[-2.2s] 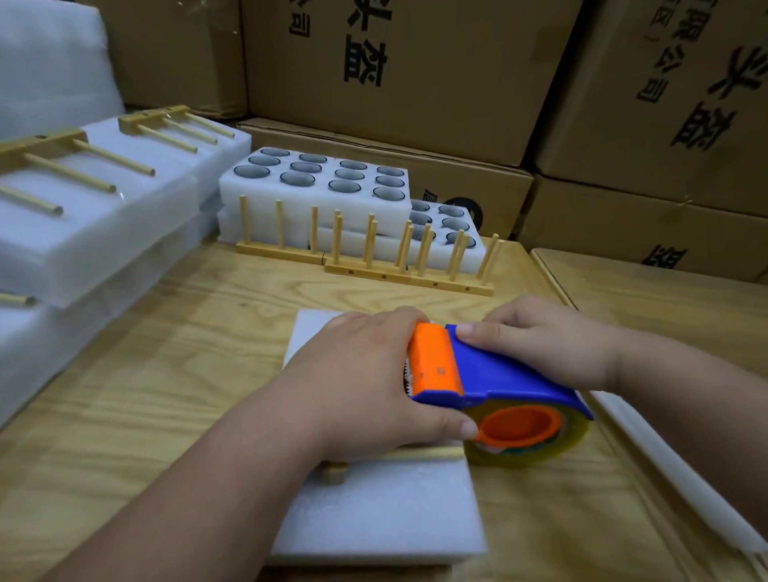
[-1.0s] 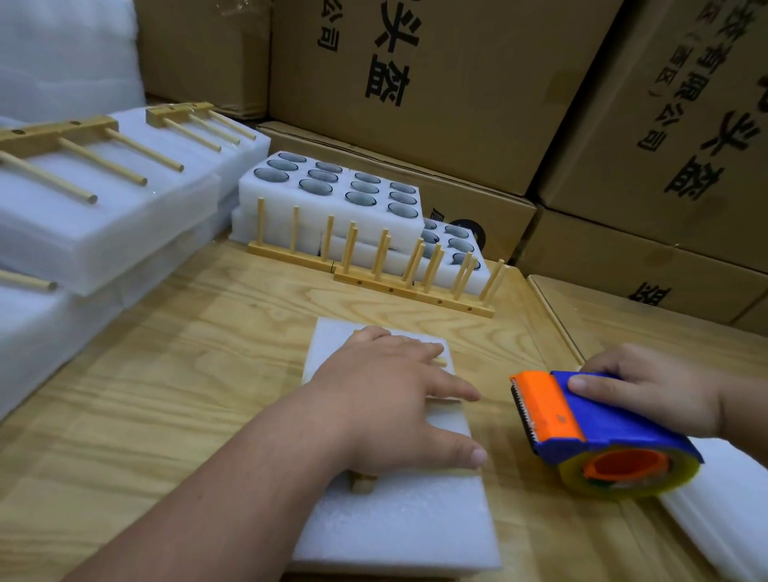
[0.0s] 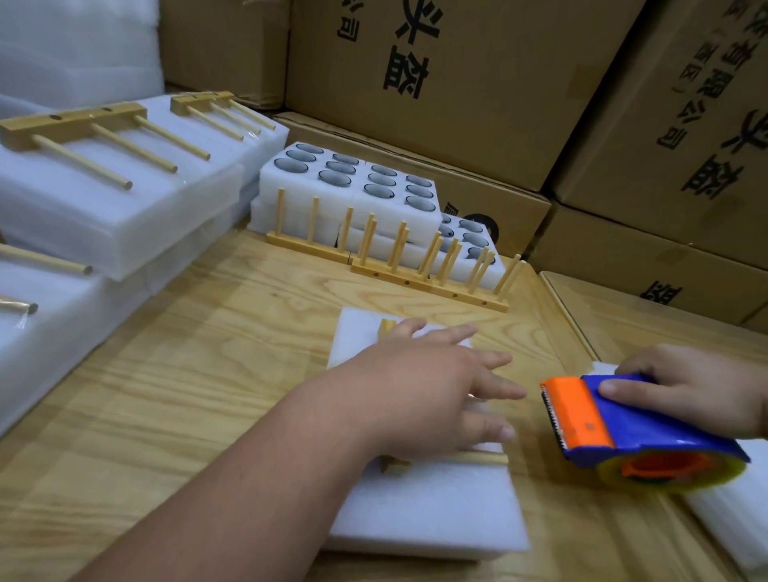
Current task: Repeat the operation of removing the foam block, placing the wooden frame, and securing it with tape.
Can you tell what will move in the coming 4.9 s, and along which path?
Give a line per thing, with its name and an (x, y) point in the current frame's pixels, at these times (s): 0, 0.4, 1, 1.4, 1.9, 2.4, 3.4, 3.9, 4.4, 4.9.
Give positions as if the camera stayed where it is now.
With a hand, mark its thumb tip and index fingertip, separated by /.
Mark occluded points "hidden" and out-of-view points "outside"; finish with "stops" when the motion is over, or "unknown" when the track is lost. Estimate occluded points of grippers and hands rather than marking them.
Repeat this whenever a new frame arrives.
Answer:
orange and blue tape dispenser: hidden (615, 430) (622, 472) (682, 512) (642, 416) (571, 394) (621, 424) stops
foam block with taped wooden frame: hidden (413, 428) (416, 427) (411, 426) (409, 425) (408, 427) (408, 426) (399, 442) (409, 419) (282, 384)

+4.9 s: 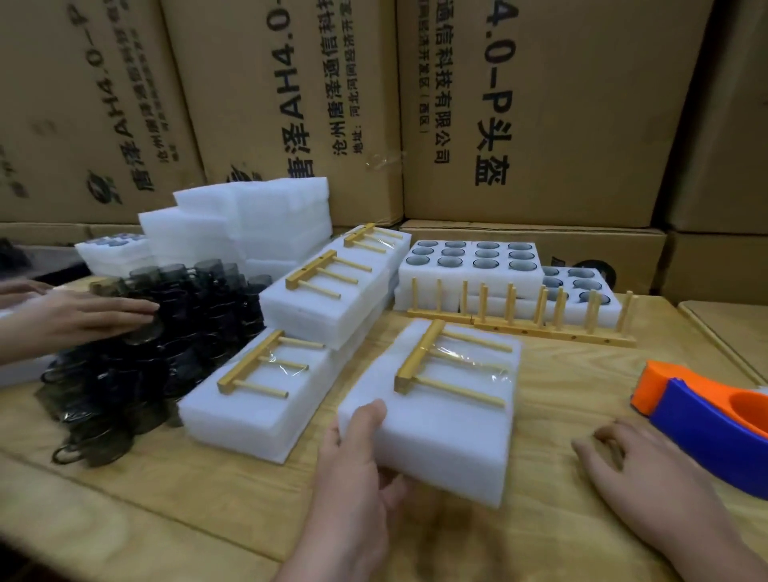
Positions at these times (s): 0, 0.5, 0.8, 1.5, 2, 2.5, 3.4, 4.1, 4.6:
foam block with taped wooden frame: (438, 398) (217, 358) (233, 355) (243, 356) (265, 358) stops
left hand: (377, 406)/(373, 398) (134, 369)/(155, 367) (159, 356)/(161, 362) (151, 363)/(160, 361) (164, 390)/(134, 389) (469, 465)/(456, 414) (474, 414)/(441, 373) (474, 402)/(449, 363) (477, 433)/(453, 426)
right hand: (576, 437)/(593, 436) (574, 430)/(588, 429) (574, 427)/(587, 425) (575, 426)/(585, 423) (573, 428)/(586, 427) (581, 438)/(590, 432) (570, 423)/(582, 409) (527, 324)/(524, 315) (497, 291)/(495, 258)

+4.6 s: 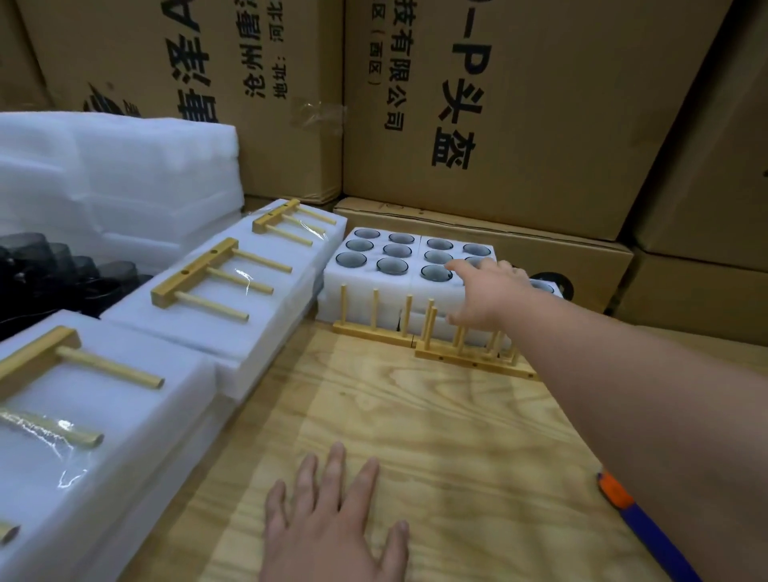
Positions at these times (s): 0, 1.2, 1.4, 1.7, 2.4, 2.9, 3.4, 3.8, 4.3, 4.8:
foam block holding six glass cups: (456, 270) (484, 212) (502, 231) (535, 371) outside outside outside outside outside outside
left hand: (409, 553)/(377, 515) (405, 526)/(380, 439) (405, 512)/(379, 433) (398, 486)/(378, 419) (398, 508)/(374, 440) (399, 521)/(373, 447) (398, 517)/(370, 451) (396, 513)/(372, 449) stops
right hand: (448, 314)/(449, 269) (508, 227)/(497, 204) (531, 239)/(519, 210) (586, 391)/(556, 331) outside (406, 528)/(454, 435) (425, 536)/(449, 452) (480, 528)/(496, 443) outside/(535, 523) outside

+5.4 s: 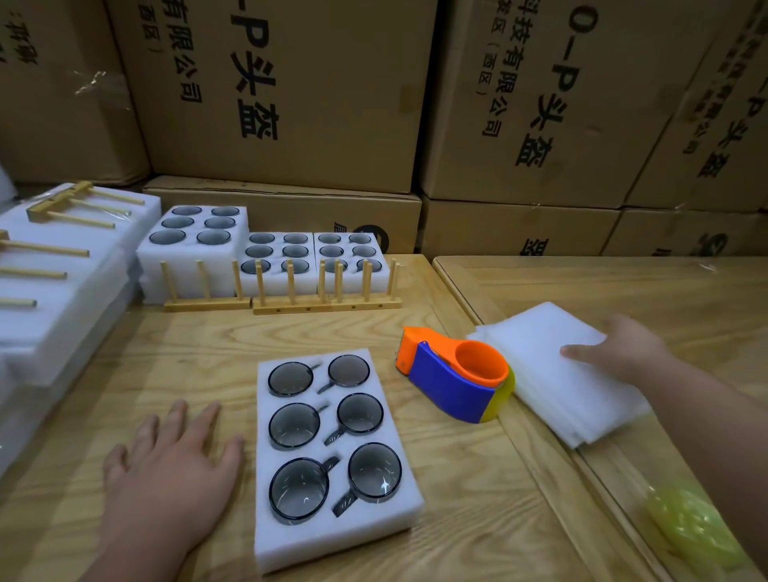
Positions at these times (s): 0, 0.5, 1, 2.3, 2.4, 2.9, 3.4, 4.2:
thin white foam sheet: (566, 366) (580, 348) (535, 293) (345, 436) (345, 437) (346, 436) (347, 436) (355, 435)
left hand: (237, 422)/(215, 387) (237, 425)/(213, 389) (236, 427)/(212, 392) (235, 431)/(209, 394) (235, 429)/(210, 392) (248, 448)/(254, 397) (242, 441)/(251, 395) (240, 426)/(224, 384)
right hand: (559, 347)/(608, 326) (600, 307)/(610, 298) (551, 247)/(546, 251) (370, 398)/(359, 381) (369, 391)/(362, 380) (371, 388)/(372, 381) (375, 388)/(375, 376) (315, 295)/(315, 304)

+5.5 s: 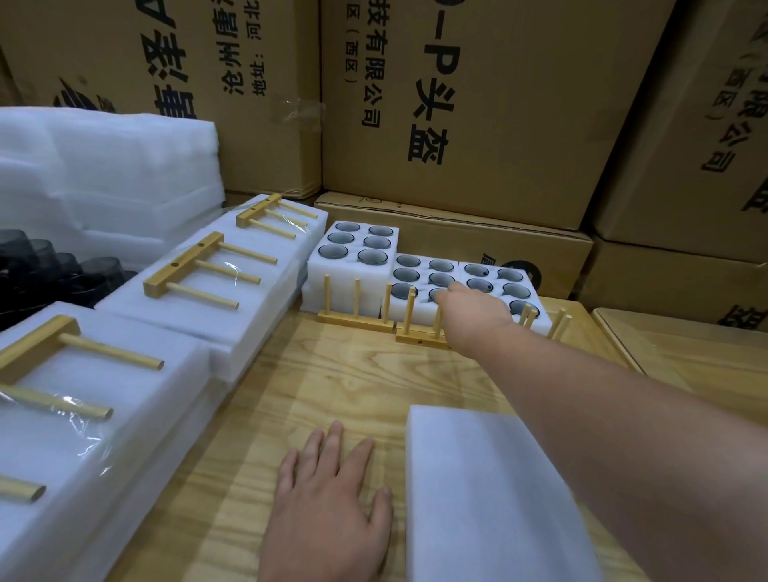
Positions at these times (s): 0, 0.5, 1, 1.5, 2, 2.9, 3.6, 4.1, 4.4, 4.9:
orange and blue tape dispenser: (705, 527) (705, 527) (705, 527) (705, 527) (705, 527) (705, 527) (705, 527) (705, 527) (705, 527) (663, 502)
thin white foam sheet: (492, 504) (492, 504) (492, 504) (492, 504) (492, 504) (493, 512) outside outside outside outside
wooden frame with three pegs: (430, 332) (424, 333) (424, 336) (425, 326) (488, 483) (491, 491) (491, 491) outside outside outside
left hand: (385, 484)/(376, 414) (387, 476)/(376, 410) (386, 478)/(373, 411) (385, 479)/(369, 417) (384, 482)/(367, 423) (381, 479)/(368, 426) outside/(436, 523) outside/(419, 561) outside/(422, 562) outside/(423, 565)
right hand: (466, 325)/(446, 311) (448, 315)/(439, 310) (446, 314)/(443, 317) (469, 299)/(459, 315) (547, 453)/(535, 454) (577, 470)/(547, 448) outside/(565, 531) outside outside/(567, 581) (633, 479)/(680, 484)

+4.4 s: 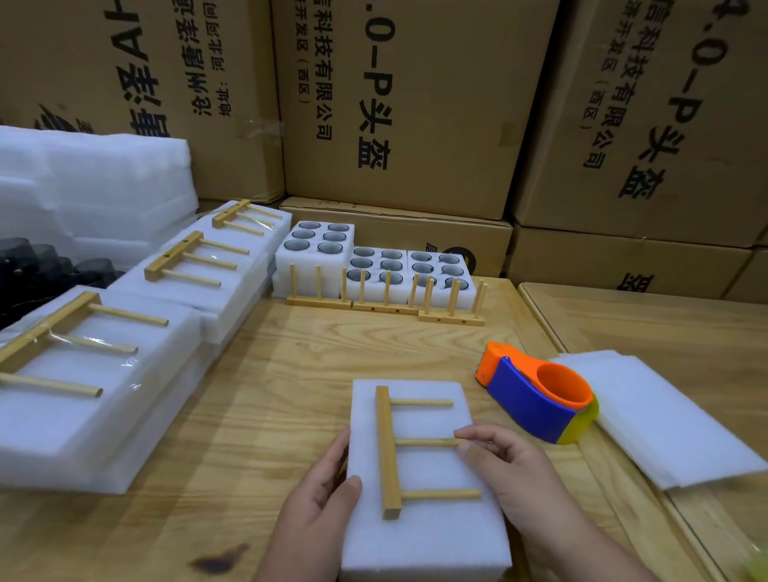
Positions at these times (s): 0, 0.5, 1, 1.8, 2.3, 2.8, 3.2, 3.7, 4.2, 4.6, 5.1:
orange and blue tape dispenser: (536, 391) (525, 391) (518, 380) (472, 398) (454, 397) (465, 411) (466, 415) (456, 414) (461, 379) (494, 359) (520, 364)
foam block holding six glass cups: (422, 494) (422, 488) (422, 484) (448, 540) stops
thin white foam sheet: (422, 468) (421, 469) (425, 465) (425, 507) stops
left hand: (355, 488)/(361, 435) (362, 492)/(361, 436) (379, 495)/(381, 446) (484, 545)/(399, 370) (421, 507)/(363, 341) (431, 480)/(416, 358) (431, 483)/(435, 426) (431, 426)/(433, 425) (407, 383)/(411, 383) (323, 319)/(329, 321) (283, 372)/(293, 383)
right hand: (460, 448)/(456, 439) (515, 386)/(548, 388) (514, 392)/(538, 394) (513, 393)/(446, 375) (447, 441)/(438, 413) (490, 449)/(462, 431) (488, 450)/(462, 426) (471, 459)/(465, 445) (476, 425)/(472, 408) (512, 407)/(515, 399) (524, 308)/(551, 343)

